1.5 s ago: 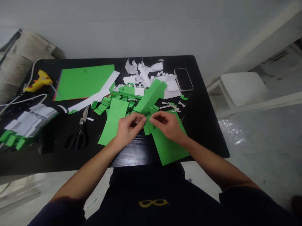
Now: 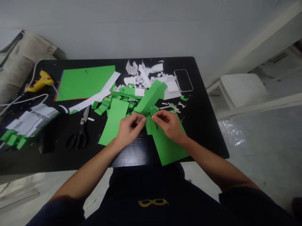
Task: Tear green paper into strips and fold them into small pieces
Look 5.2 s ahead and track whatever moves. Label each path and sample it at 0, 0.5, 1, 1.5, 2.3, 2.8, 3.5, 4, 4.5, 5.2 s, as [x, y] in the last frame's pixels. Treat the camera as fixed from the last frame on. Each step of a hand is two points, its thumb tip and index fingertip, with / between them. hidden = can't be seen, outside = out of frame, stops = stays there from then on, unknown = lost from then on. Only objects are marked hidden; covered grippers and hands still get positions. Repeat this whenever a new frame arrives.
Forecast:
creased green paper strip: [150, 125] [150, 125] [151, 125] [146, 120] [148, 119] [145, 118] [147, 120] [148, 123] stops
left hand: [146, 119]/[145, 122] [144, 118]/[145, 121] [145, 123]/[148, 116] [144, 117]/[141, 121] [143, 117]/[142, 112] [143, 117]/[143, 109] [144, 120]/[145, 111] [145, 121]/[148, 113] stops
right hand: [150, 117]/[153, 120] [150, 116]/[153, 119] [150, 116]/[151, 118] [151, 120]/[152, 114] [148, 121]/[151, 115] [148, 126]/[154, 118] [147, 121]/[152, 117] stops

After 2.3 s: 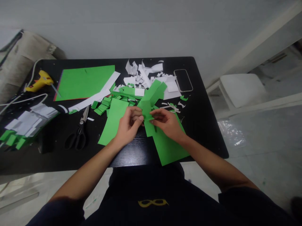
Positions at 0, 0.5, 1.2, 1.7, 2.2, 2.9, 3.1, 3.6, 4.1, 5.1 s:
left hand: [143, 116]/[142, 112] [143, 117]/[143, 108] [144, 120]/[145, 111] [145, 121]/[147, 113] [145, 120]/[148, 113] [145, 121]/[148, 114] [145, 121]/[148, 114] [145, 121]/[146, 111] [145, 121]/[146, 111] [145, 118]/[146, 116]
right hand: [148, 121]/[150, 114] [147, 126]/[154, 118] [147, 121]/[152, 117] [146, 121]/[150, 122] [146, 121]/[151, 123] [147, 120]/[151, 121] [147, 119]/[151, 121] [147, 119]/[151, 121] [146, 120]/[151, 122] [148, 122]/[154, 116]

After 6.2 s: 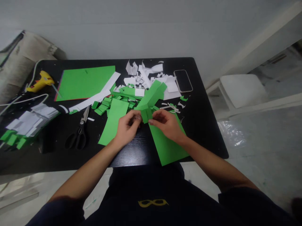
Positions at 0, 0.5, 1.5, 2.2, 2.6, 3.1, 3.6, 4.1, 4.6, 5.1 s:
left hand: [141, 117]/[142, 117] [143, 118]/[136, 111] [147, 121]/[140, 114] [146, 120]/[142, 115] [146, 119]/[143, 116] [145, 121]/[145, 119] [143, 121]/[147, 122] [143, 121]/[146, 124] [144, 116]/[144, 126] [148, 119]/[144, 121]

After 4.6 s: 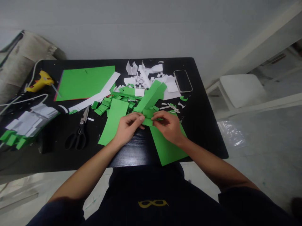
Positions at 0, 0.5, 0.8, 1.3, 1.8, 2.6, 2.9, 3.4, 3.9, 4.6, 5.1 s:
left hand: [144, 116]/[144, 126] [148, 119]/[144, 121] [149, 118]/[144, 122] [144, 115]/[141, 119] [147, 118]/[143, 115] [146, 121]/[145, 118] [144, 120]/[146, 118] [146, 120]/[146, 117] [151, 125]/[146, 116] [143, 120]/[146, 120] [144, 119]/[147, 122]
right hand: [153, 121]/[152, 121] [151, 120]/[154, 117] [149, 121]/[155, 115] [149, 120]/[153, 117] [149, 119]/[153, 117] [150, 120]/[150, 117] stops

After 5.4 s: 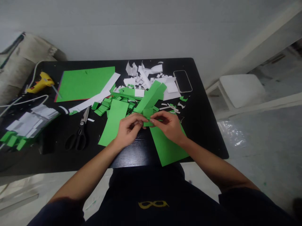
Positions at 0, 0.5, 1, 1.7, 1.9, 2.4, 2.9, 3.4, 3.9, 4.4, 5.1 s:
left hand: [143, 121]/[147, 123] [147, 119]/[144, 119] [146, 120]/[144, 119] [147, 121]/[145, 120] [147, 121]/[145, 120] [147, 121]/[145, 121] [147, 121]/[142, 118] stops
right hand: [149, 120]/[150, 119] [149, 121]/[151, 119] [149, 121]/[153, 116] [149, 121]/[155, 115] [149, 121]/[155, 116] [149, 121]/[156, 116] [147, 122]/[153, 114] [147, 122]/[152, 122] stops

